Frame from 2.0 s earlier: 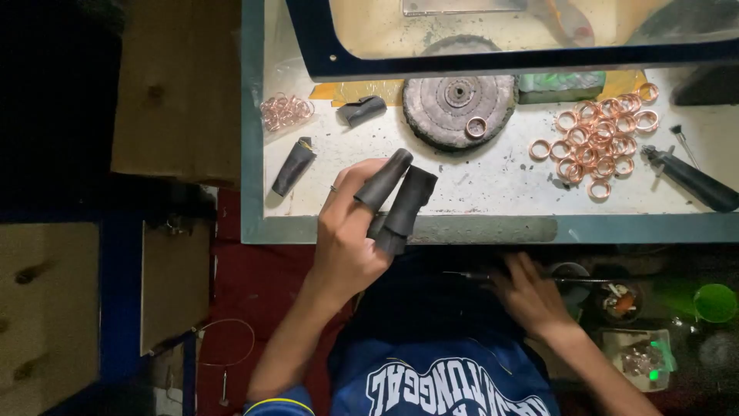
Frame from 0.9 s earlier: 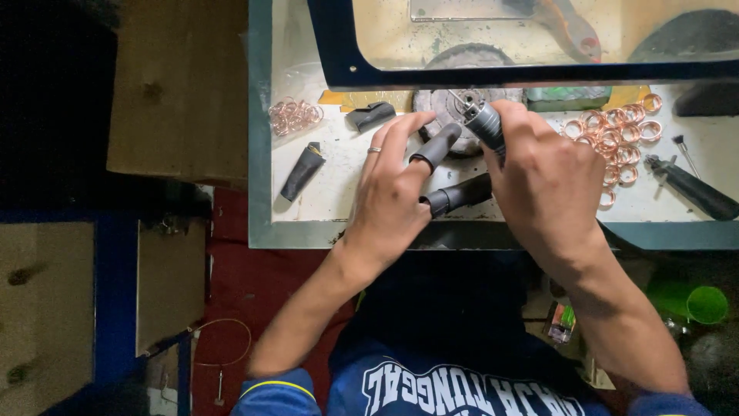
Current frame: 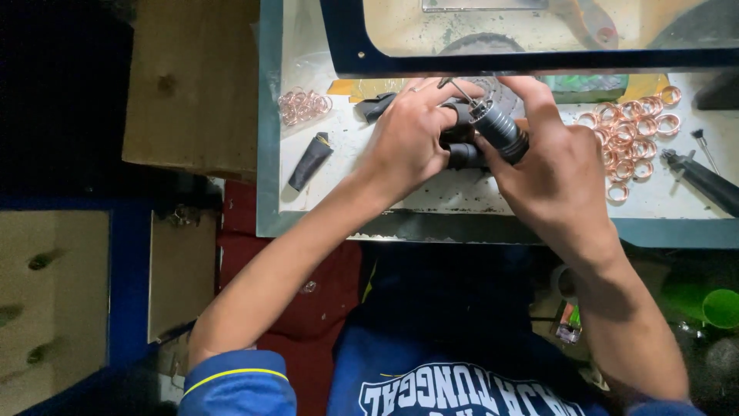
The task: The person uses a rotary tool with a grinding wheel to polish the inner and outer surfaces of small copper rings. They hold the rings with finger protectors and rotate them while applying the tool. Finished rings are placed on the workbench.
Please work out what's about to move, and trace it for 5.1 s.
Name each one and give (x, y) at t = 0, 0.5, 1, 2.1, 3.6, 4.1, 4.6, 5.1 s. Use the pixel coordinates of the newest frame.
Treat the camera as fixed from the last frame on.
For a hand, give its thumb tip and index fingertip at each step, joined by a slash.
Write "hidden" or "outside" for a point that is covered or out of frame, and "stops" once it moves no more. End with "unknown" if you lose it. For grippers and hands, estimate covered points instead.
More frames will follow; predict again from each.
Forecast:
rotary tool with grinding wheel: (499, 129) (635, 136) (626, 127) (527, 172) (521, 171) stops
left hand: (443, 141)/(461, 131) (433, 143)/(428, 161) (431, 147)/(422, 151) (464, 143)/(451, 144) (475, 151)/(440, 149) (471, 149)/(449, 147) (467, 145)/(456, 146) (475, 150)/(464, 141)
right hand: (481, 141)/(508, 78) (620, 139)/(653, 115) (611, 125)/(643, 114) (509, 183)/(528, 156) (507, 182)/(528, 156) (509, 181)/(529, 158) (507, 182)/(532, 162) (509, 180)/(525, 155)

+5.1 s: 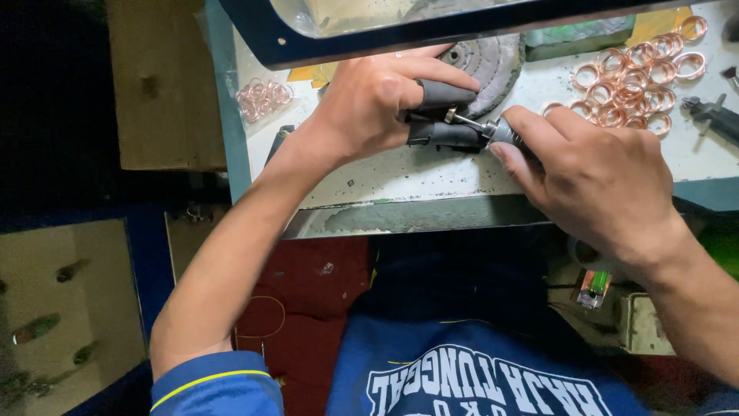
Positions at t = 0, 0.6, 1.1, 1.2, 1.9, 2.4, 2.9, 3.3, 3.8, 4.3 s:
rotary tool with grinding wheel: (510, 138) (510, 140) (614, 125) (612, 118) (558, 109) (561, 110) (495, 89) (490, 89) (651, 79) (650, 74)
copper ring: (450, 116) (451, 117) (453, 119) (451, 122) (387, 124) (382, 126) hidden hidden hidden hidden
copper ring: (553, 110) (553, 110) (553, 110) (553, 110) hidden hidden (467, 101) (461, 105) stops
left hand: (453, 123)/(439, 113) (444, 120)/(442, 113) (444, 100)/(418, 132) (437, 96)/(426, 134) (354, 122)/(342, 148) (326, 134)/(351, 127) (411, 123)/(412, 118) (417, 119)/(424, 112) (428, 110)/(443, 118) (443, 105)/(470, 94)
right hand: (498, 152)/(515, 120) (496, 159)/(518, 123) (581, 141)/(623, 90) (578, 129)/(619, 81) (551, 117)/(569, 75) (561, 113)/(571, 87) (473, 96)/(495, 67) (466, 103)/(491, 67) (640, 79)/(673, 44) (639, 76)/(674, 44)

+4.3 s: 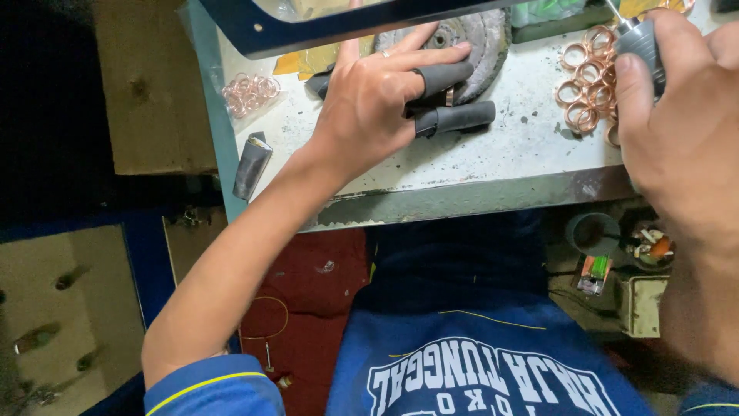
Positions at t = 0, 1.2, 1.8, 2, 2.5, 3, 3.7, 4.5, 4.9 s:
rotary tool with grinding wheel: (639, 53) (511, 127) (505, 126) stops
left hand: (432, 94)/(458, 81) (450, 104)/(466, 85) (417, 93)/(422, 108) (429, 96)/(427, 106) (433, 98)/(435, 101) (444, 101)/(430, 101) (441, 97)/(448, 91) (431, 98)/(428, 100) (434, 96)/(427, 100)
right hand: (628, 55)/(661, 21) (495, 139)/(511, 101) (491, 140)/(510, 99) (493, 140)/(509, 98) (490, 142)/(507, 97) (491, 140)/(510, 101) (494, 140)/(511, 102) (497, 136)/(508, 94) (495, 138)/(507, 94)

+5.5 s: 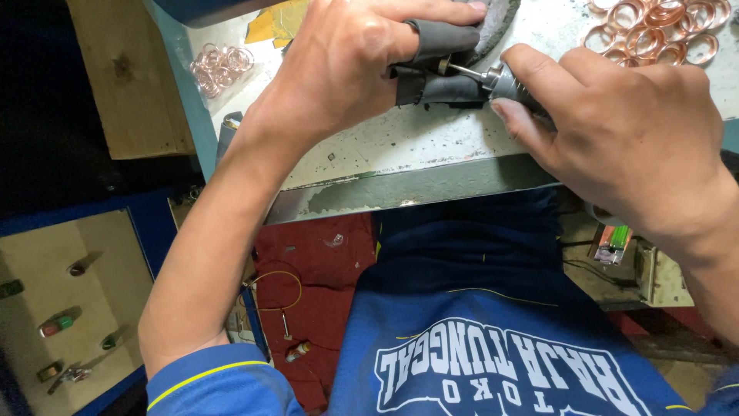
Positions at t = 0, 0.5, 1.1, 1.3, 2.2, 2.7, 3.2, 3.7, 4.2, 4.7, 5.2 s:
rotary tool with grinding wheel: (514, 87) (515, 85) (514, 85) (513, 87) (594, 103) (579, 111) (577, 107) (580, 103) (579, 102) (581, 99) (594, 110)
copper ring: (443, 66) (443, 66) (438, 68) (441, 69) (445, 69) (355, 104) (333, 97) stops
left hand: (424, 55)/(410, 66) (441, 58)/(414, 64) (443, 60)/(419, 61) (442, 61)/(422, 60) (455, 65)/(405, 77) (348, 78)/(344, 117) (324, 105)/(334, 111) (335, 146)/(352, 161) (391, 173)/(325, 64) (297, 135)/(276, 101) (371, 166)/(359, 143)
right hand: (502, 106)/(524, 54) (503, 106)/(519, 51) (500, 107)/(523, 56) (500, 109)/(522, 56) (572, 113)/(583, 69) (560, 118)/(567, 68) (560, 115)/(568, 65) (562, 113)/(577, 60) (561, 110)/(578, 58) (560, 112)/(580, 54) (553, 131)/(592, 65)

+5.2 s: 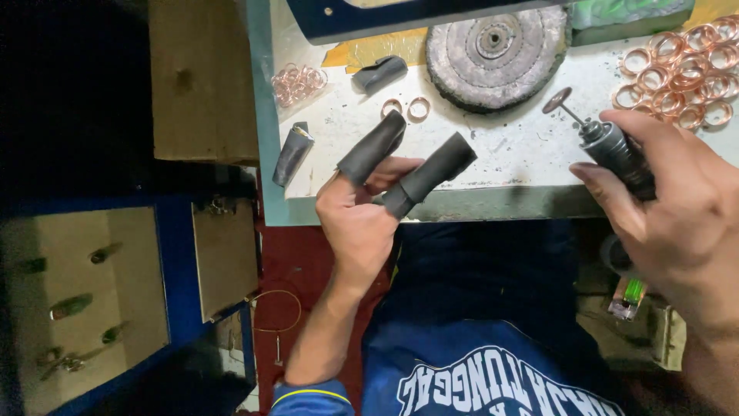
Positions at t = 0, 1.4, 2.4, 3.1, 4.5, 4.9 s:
rotary tool with grinding wheel: (615, 155) (701, 173) (572, 115) (526, 58) (721, 63) (711, 61)
left hand: (418, 180)/(412, 158) (447, 158)/(451, 112) (408, 135)/(411, 163) (446, 125)/(461, 111) (443, 118)/(441, 128) (435, 103)/(432, 129)
right hand: (578, 169)/(615, 118) (662, 166)/(708, 131) (562, 122)/(584, 116) (502, 87)/(533, 73) (703, 61)/(732, 29) (695, 61)/(736, 23)

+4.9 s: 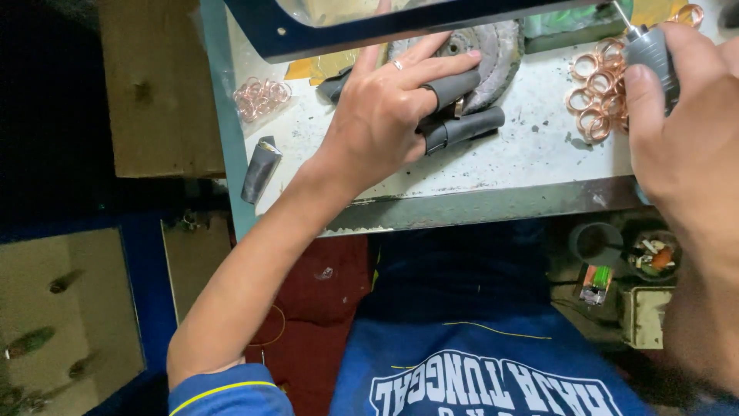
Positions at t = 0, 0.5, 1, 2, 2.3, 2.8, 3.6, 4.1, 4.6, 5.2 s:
rotary tool with grinding wheel: (652, 65) (649, 65) (648, 63) (557, 137) (524, 137) (516, 134) stops
left hand: (402, 111)/(399, 139) (401, 117)/(394, 140) (407, 120)/(401, 139) (420, 88)/(415, 131) (429, 90)/(425, 120) (417, 92)/(408, 128) (420, 91)/(416, 122) (420, 92)/(415, 123) (428, 96)/(413, 128) (422, 95)/(411, 130)
right hand: (638, 65)/(671, 29) (635, 68)/(670, 31) (636, 66)/(669, 31) (537, 147)/(546, 101) (504, 150)/(521, 109) (503, 147)/(525, 115) stops

